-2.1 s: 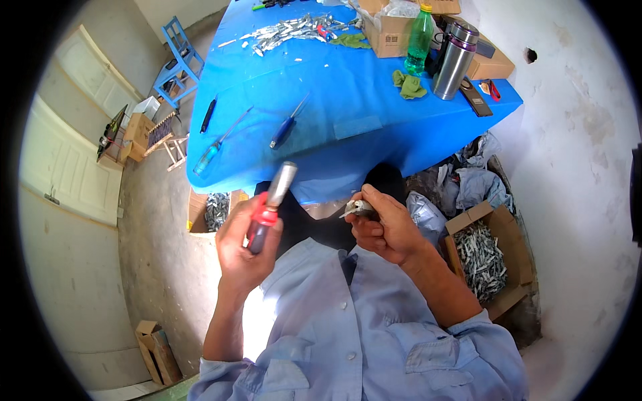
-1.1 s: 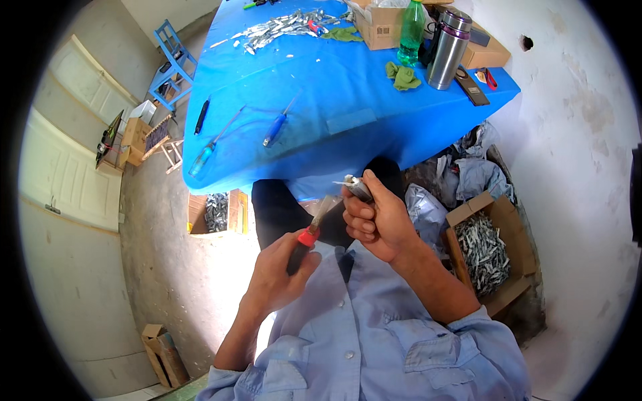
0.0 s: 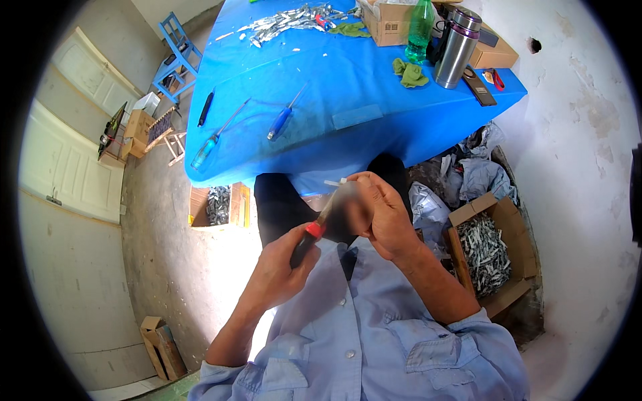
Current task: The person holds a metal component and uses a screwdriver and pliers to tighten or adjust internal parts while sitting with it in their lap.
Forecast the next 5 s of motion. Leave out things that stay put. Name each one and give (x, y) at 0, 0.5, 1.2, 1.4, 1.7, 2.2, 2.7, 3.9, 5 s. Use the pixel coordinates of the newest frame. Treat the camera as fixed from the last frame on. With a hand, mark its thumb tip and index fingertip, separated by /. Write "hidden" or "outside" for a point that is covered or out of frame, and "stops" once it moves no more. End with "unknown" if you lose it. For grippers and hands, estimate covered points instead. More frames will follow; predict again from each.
red and black pliers: (317, 228) (316, 225) (316, 226) (311, 227) (304, 222) (315, 228) (324, 233) stops
small metal component: (349, 186) (347, 188) (354, 197) (358, 195) (357, 200) (349, 201) (349, 202) (347, 195) (347, 192)
left hand: (317, 248)/(317, 234) (313, 248)/(307, 220) (309, 246)/(304, 225) (309, 245)/(303, 229) (310, 243)/(305, 229) (318, 248)/(312, 222) (329, 261)/(323, 239) (330, 251)/(330, 248) (329, 253)/(335, 249)
right hand: (364, 178)/(346, 184) (359, 182)/(347, 191) (364, 185)/(350, 199) (370, 181)/(349, 198) (366, 185)/(347, 197) (361, 193)/(344, 197) (358, 196)/(349, 196) (341, 203)/(346, 184) (347, 199)/(343, 193)

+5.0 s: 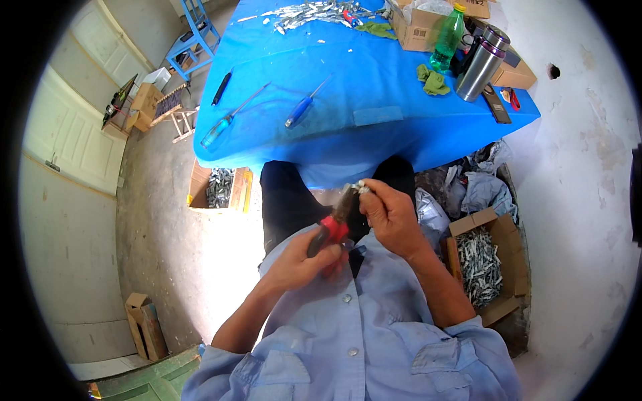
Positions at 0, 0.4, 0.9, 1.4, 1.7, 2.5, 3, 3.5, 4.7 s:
small metal component: (363, 189) (365, 190) (362, 193) (365, 192) (364, 194) (361, 186) (360, 187) (359, 210) (366, 205)
left hand: (339, 248)/(344, 245) (349, 257)/(344, 239) (357, 257)/(359, 251) (346, 251)/(347, 247) (337, 251)/(338, 243) (339, 248)/(340, 243) (345, 248)/(343, 242) (330, 246)/(336, 228) (324, 241)/(323, 227)
right hand: (363, 196)/(358, 189) (363, 198)/(364, 183) (357, 199)/(362, 185) (362, 198)/(360, 194) (371, 194)/(360, 213) (362, 191)/(355, 198) (361, 191)/(366, 204) (363, 193)/(363, 224) (372, 191)/(373, 223)

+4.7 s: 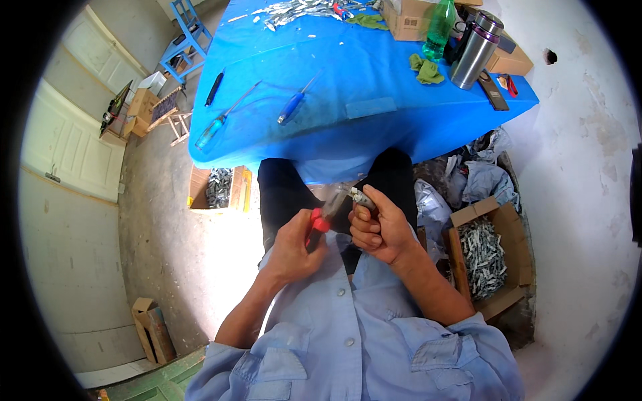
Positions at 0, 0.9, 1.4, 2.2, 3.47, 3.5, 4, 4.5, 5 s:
red and black pliers: (322, 218) (323, 219) (313, 213) (291, 190) (244, 132) stops
small metal component: (362, 198) (355, 191) (364, 183) (362, 190) (346, 198) (346, 198) (348, 206) (347, 214) (346, 215)
left hand: (321, 237)/(320, 223) (326, 242)/(320, 219) (315, 237)/(311, 219) (293, 207)/(288, 194) (332, 203)/(330, 191) (333, 203)/(331, 190) (338, 212)/(337, 199) (334, 219)/(332, 207) (333, 218)/(329, 211)
right hand: (368, 184)/(369, 217) (367, 185)/(349, 194) (374, 179)/(358, 183) (367, 189)/(360, 191) (353, 203)/(344, 195) (352, 204)/(343, 196) (343, 218)/(346, 201) (341, 224)/(342, 207) (341, 225)/(341, 210)

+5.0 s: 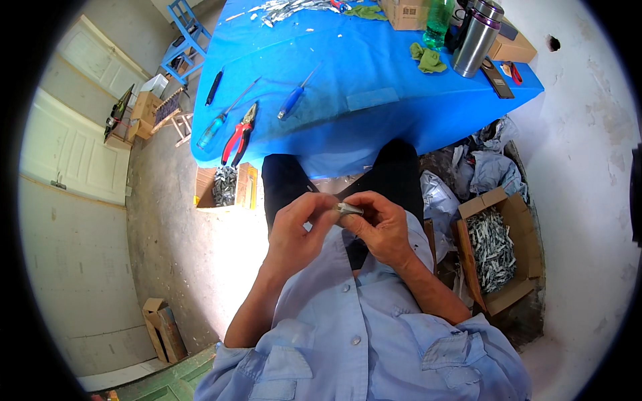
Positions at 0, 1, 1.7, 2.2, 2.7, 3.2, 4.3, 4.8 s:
small metal component: (349, 209) (349, 213) (349, 214) (350, 213) (348, 211) (352, 211) (364, 200) (348, 190)
left hand: (336, 213)/(332, 205) (340, 228)/(337, 212) (336, 227)/(334, 214) (335, 226)/(333, 214) (330, 221)/(332, 214) (330, 221)/(331, 215) (320, 213)/(321, 207) (331, 194)/(331, 188)
right hand: (344, 220)/(344, 204) (349, 224)/(347, 205) (348, 224)/(346, 204) (349, 222)/(345, 204) (351, 221)/(338, 208) (359, 213)/(343, 209) (377, 186)/(350, 206) (362, 173)/(341, 204)

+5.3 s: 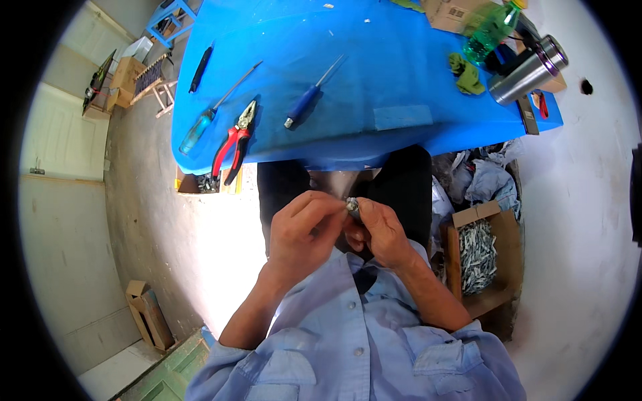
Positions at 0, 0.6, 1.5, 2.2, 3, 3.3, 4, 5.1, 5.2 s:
small metal component: (353, 208) (327, 201) (326, 207) (360, 154) (366, 102) stops
left hand: (338, 213)/(340, 207) (315, 207)/(317, 202) (319, 205)/(329, 200) (300, 190)/(298, 170) (245, 153)/(242, 144) (235, 155)/(229, 146) (227, 162)/(222, 155) (243, 162)/(220, 138) (242, 159)/(221, 136)
right hand: (362, 199)/(348, 227) (333, 198)/(325, 221) (332, 197)/(321, 228) (349, 165)/(353, 155) (371, 114)/(371, 100) (372, 114)/(372, 100) (371, 117)/(372, 99) (375, 112)/(377, 99) (376, 114)/(376, 102)

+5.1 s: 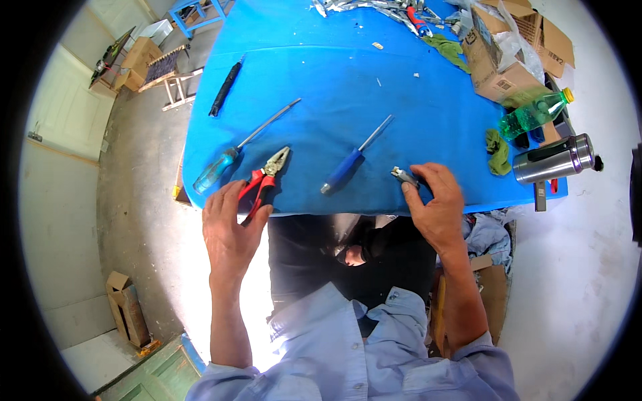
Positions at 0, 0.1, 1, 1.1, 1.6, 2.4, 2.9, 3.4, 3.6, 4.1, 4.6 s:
dark blue-handled screwdriver: (348, 164) (348, 164) (338, 156) (338, 158) (339, 130) (285, 95) stops
teal-handled screwdriver: (227, 159) (227, 159) (227, 159) (227, 159) (227, 159) (227, 158) (253, 162) (328, 164) (333, 163) (339, 160) (356, 147)
left hand: (265, 211)/(243, 182) (264, 207)/(244, 181) (330, 172)/(325, 156) (328, 175)/(324, 159) (330, 139)/(327, 126) (221, 172)/(209, 154) (229, 175)/(218, 153) (292, 170)/(294, 149) (296, 169)/(299, 147) (303, 160)/(308, 143) (324, 150)/(335, 124)

